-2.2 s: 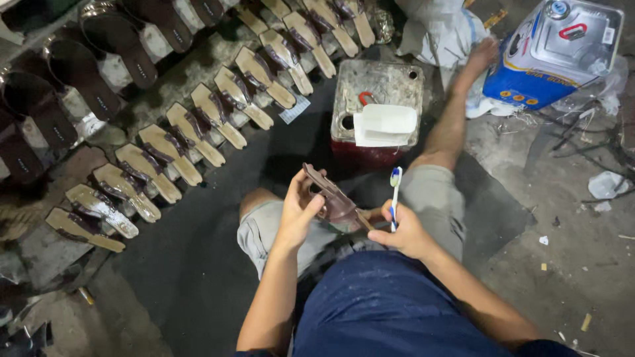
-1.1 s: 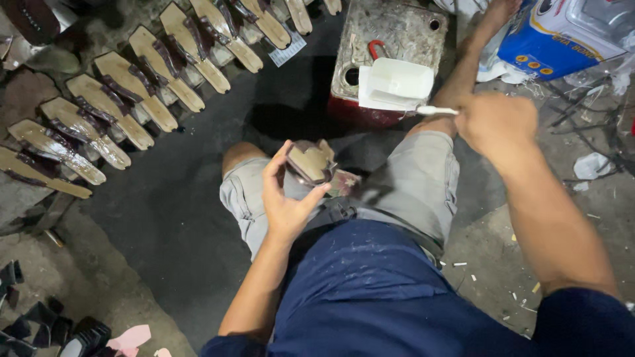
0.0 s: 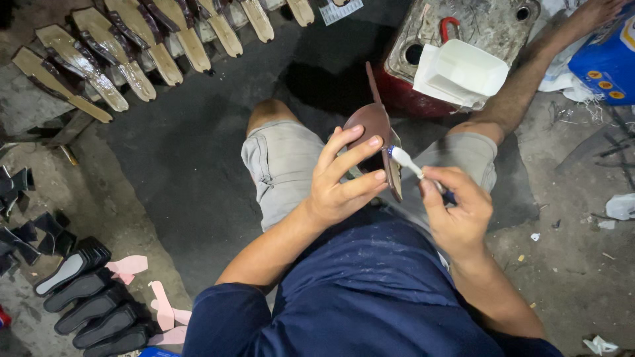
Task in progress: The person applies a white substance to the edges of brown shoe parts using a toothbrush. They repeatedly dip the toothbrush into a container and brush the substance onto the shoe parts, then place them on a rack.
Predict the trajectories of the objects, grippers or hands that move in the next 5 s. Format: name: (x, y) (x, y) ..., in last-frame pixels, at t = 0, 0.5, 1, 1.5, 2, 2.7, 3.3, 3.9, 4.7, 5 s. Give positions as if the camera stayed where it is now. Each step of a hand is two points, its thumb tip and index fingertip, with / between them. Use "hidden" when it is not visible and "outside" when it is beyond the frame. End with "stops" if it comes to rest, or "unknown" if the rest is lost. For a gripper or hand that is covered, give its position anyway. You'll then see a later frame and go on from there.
white and blue toothbrush: (421, 175) (422, 184) (429, 190) (425, 185) (424, 181) (432, 155) (395, 179) (468, 56) (424, 172) (428, 184)
brown sandal upper with tan insole: (379, 134) (391, 157) (392, 176) (387, 177) (389, 190) (369, 184) (345, 163) (345, 162) (379, 186) (379, 190)
left hand: (388, 182)/(381, 173) (393, 197)/(382, 163) (396, 220)/(382, 151) (391, 225)/(379, 140) (382, 229)/(379, 138) (341, 157)/(368, 116) (309, 124)/(348, 118) (313, 136)/(340, 113) (373, 212)/(371, 141) (374, 217)/(373, 146)
right hand: (426, 182)/(429, 173) (425, 189)/(429, 180) (433, 189)/(436, 180) (429, 186)/(434, 178) (431, 181)/(434, 172) (438, 164)/(438, 156) (416, 172)/(414, 165) (483, 63)/(480, 60) (430, 176)/(435, 168) (437, 181)/(440, 173)

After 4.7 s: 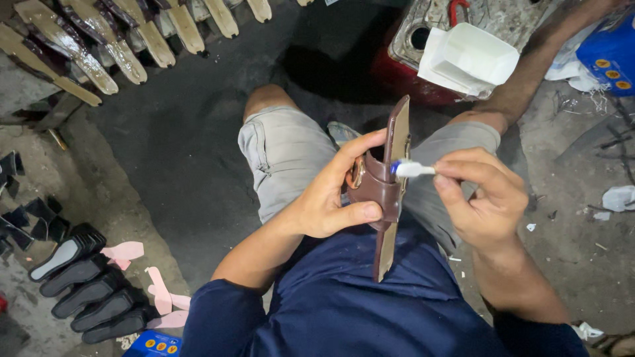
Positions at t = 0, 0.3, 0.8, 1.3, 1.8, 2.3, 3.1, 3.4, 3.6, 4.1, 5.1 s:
white and blue toothbrush: (432, 171) (436, 184) (427, 179) (423, 199) (415, 187) (437, 174) (439, 179) (438, 170) (443, 188) (449, 197) (455, 203)
brown sandal upper with tan insole: (384, 186) (383, 190) (377, 181) (356, 171) (359, 154) (372, 172) (384, 185) (383, 186) (378, 179) (380, 177) (379, 174)
left hand: (377, 214)/(376, 139) (378, 219)/(378, 143) (361, 212)/(349, 130) (352, 231)/(346, 146) (349, 202)/(317, 114) (353, 185)/(346, 111) (373, 205)/(368, 131) (373, 201)/(367, 128) (367, 193)/(361, 124) (375, 199)/(364, 126) (377, 201)/(364, 125)
right hand: (438, 175)/(444, 167) (446, 181)/(449, 172) (436, 181)/(439, 170) (434, 197)/(427, 188) (430, 190)/(421, 178) (447, 178)/(446, 165) (452, 179)/(452, 170) (449, 174)/(453, 165) (454, 186)/(455, 177) (463, 196)/(459, 186) (467, 205)/(462, 191)

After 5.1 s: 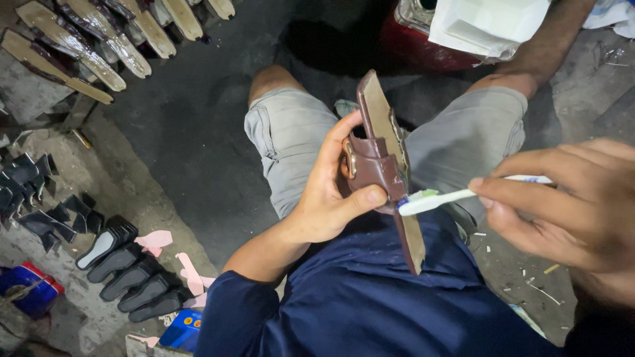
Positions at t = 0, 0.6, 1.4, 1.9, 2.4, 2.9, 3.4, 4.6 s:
white and blue toothbrush: (468, 193) (533, 42) (523, 87) (459, 173) (456, 163) (458, 164) (447, 152) (459, 172)
brown sandal upper with tan insole: (383, 169) (383, 166) (376, 162) (390, 172) (389, 172) (385, 162) (382, 151) (379, 149)
left hand: (382, 199)/(364, 117) (362, 185)/(357, 106) (362, 208)/(359, 126) (378, 221)/(383, 138) (382, 215)/(382, 123) (375, 178)/(355, 91) (371, 159)/(340, 97) (367, 161)/(333, 95)
right hand: (483, 195)/(475, 180) (546, 68)/(544, 56) (527, 96)/(532, 87) (469, 165)/(472, 158) (468, 156)/(473, 149) (463, 160)/(469, 155) (455, 154)/(459, 151) (469, 171)/(470, 162)

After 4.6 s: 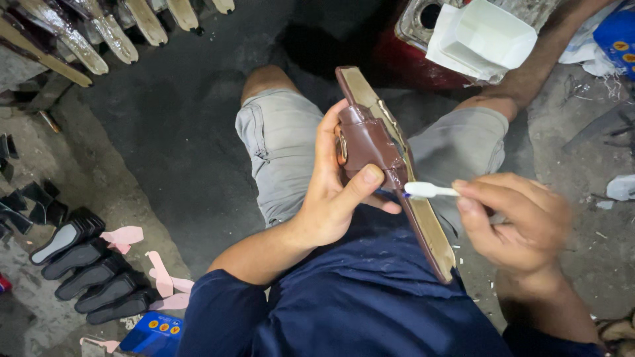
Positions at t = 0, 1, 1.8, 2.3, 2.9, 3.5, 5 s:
white and blue toothbrush: (454, 192) (460, 206) (513, 179) (511, 47) (495, 122) (426, 163) (419, 217)
brown sandal upper with tan insole: (385, 161) (381, 158) (428, 126) (353, 123) (364, 143) (379, 144) (368, 129)
left hand: (374, 170)/(344, 101) (363, 155)/(342, 97) (395, 155)/(388, 104) (365, 142)/(330, 96) (377, 155)/(348, 146) (383, 158)/(379, 180) (377, 146)/(370, 150)
right hand: (464, 193)/(467, 184) (463, 203)/(474, 192) (472, 150)/(491, 146) (516, 56)/(513, 47) (500, 134)/(501, 120) (427, 168)/(433, 158) (421, 216)/(427, 207)

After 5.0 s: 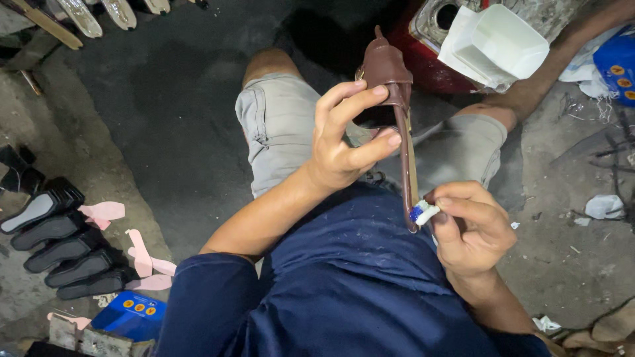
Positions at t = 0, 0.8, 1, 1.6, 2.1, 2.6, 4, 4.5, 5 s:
white and blue toothbrush: (435, 209) (440, 178) (444, 180) (499, 107) (490, 126) (470, 159) (527, 108) (458, 146) (431, 206)
brown sandal upper with tan insole: (393, 114) (417, 132) (422, 142) (423, 176) (422, 182) (411, 183) (384, 127) (412, 149) (401, 147)
left hand: (398, 133)/(397, 135) (406, 163)/(416, 126) (411, 169)/(420, 124) (409, 194)/(437, 138) (406, 193)/(439, 129) (399, 180)/(431, 119) (368, 118)/(381, 93) (398, 149)/(412, 113) (383, 132)/(398, 98)
right hand: (436, 208)/(444, 199) (443, 183)/(451, 172) (444, 183)/(453, 175) (500, 122)/(515, 109) (496, 135)/(506, 125) (477, 161)/(484, 149) (532, 119)/(532, 106) (465, 153)/(470, 145) (444, 207)/(444, 203)

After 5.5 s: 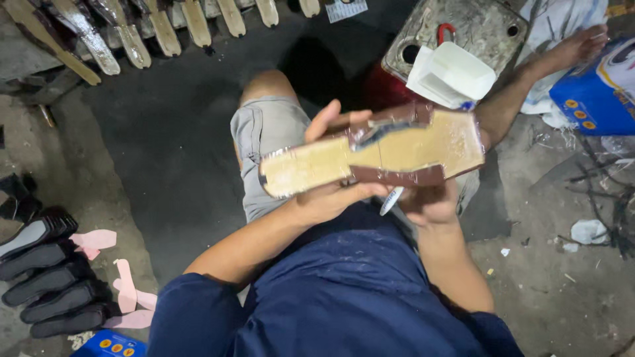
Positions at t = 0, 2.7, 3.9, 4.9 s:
white and blue toothbrush: (395, 196) (385, 96) (477, 78) (466, 99)
brown sandal upper with tan insole: (377, 154) outside stops
brown sandal upper with tan insole: hidden hidden (374, 90) (417, 32)
left hand: (379, 190)/(329, 106) outside (347, 36)/(370, 50) (410, 99)/(413, 39)
right hand: (437, 174)/(420, 135) (355, 93)/(363, 91) (467, 88)/(487, 79) (469, 109)/(470, 97)

